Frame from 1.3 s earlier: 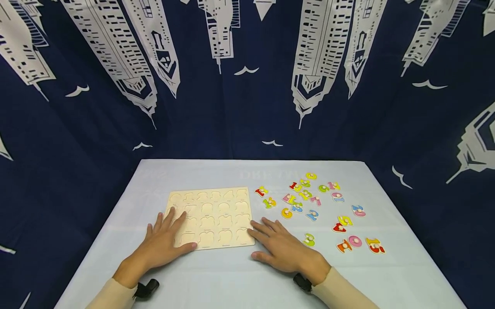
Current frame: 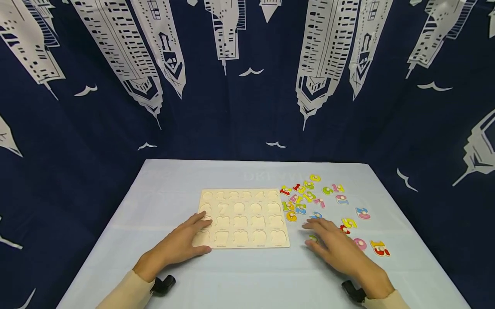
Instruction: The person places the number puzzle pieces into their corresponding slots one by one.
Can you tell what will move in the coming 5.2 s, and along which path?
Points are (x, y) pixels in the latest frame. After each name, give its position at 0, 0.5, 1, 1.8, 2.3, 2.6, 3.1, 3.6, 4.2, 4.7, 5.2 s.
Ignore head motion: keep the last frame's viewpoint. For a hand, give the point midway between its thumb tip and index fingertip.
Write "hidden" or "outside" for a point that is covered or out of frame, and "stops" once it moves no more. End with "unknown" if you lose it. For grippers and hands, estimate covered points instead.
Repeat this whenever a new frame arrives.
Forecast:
pink number 0 piece: (360, 244) (360, 244) (359, 245) (295, 207) (244, 199) (225, 198) (207, 197) stops
right hand: (310, 236) (359, 242) (361, 243) (299, 208) (248, 199) (228, 198) (212, 197) (211, 197) (223, 196) (261, 200) (319, 224)

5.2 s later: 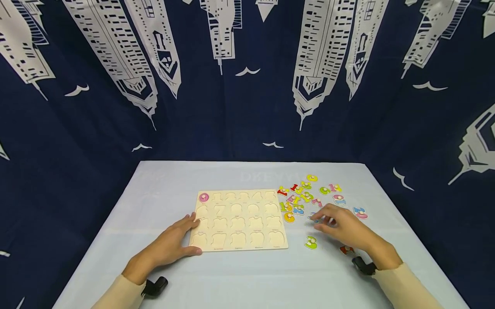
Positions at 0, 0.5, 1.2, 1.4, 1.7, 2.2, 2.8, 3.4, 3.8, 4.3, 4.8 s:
orange number 1 piece: (346, 250) (347, 249) (333, 235) (316, 224) (291, 211) (255, 202) (224, 198) (217, 199) stops
right hand: (317, 225) (351, 251) (337, 237) (320, 226) (296, 213) (258, 201) (228, 196) (221, 199) (222, 198) (230, 195) (265, 202)

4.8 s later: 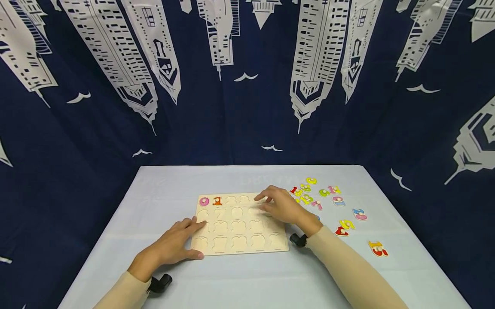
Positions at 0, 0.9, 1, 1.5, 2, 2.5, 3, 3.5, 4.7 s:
blue number 2 piece: (314, 219) (314, 219) (314, 219) (313, 218) (309, 215) (281, 208) (240, 204) (229, 201) (231, 200)
right hand: (265, 204) (318, 229) (319, 224) (318, 220) (315, 214) (287, 207) (247, 202) (235, 200) (246, 201)

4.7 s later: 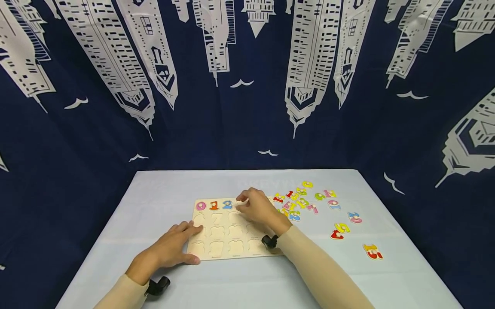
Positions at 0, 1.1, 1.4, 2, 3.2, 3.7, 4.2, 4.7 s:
green number 3 piece: (307, 247) (307, 247) (307, 247) (306, 245) (250, 210) (239, 204) stops
right hand: (242, 205) (298, 238) (307, 246) (311, 245) (256, 209) (244, 202) (245, 202) (250, 202)

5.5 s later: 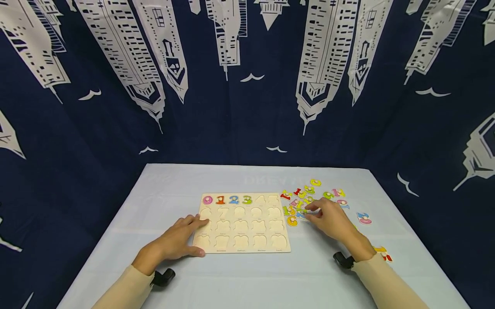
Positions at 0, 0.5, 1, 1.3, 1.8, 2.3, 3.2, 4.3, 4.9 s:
red number 4 piece: (345, 234) (345, 234) (342, 234) (338, 233) (331, 229) (314, 216) (266, 202) (259, 201) (260, 200)
right hand: (310, 215) (340, 233) (345, 235) (341, 235) (336, 230) (318, 218) (272, 202) (264, 201) (277, 200)

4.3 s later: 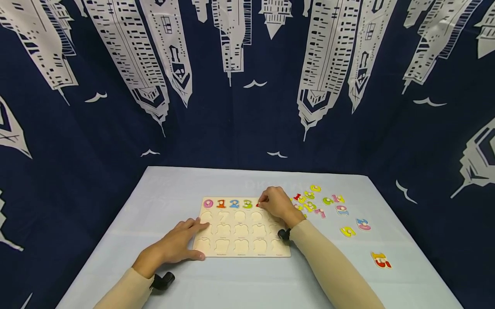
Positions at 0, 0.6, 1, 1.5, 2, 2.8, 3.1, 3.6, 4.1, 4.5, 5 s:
yellow number 5 piece: (348, 232) (348, 232) (348, 232) (348, 232) (346, 230) (328, 220) (307, 212) (275, 205) stops
right hand: (264, 204) (277, 204) (309, 211) (346, 221) (351, 228) (334, 219) (314, 211) (281, 203) stops

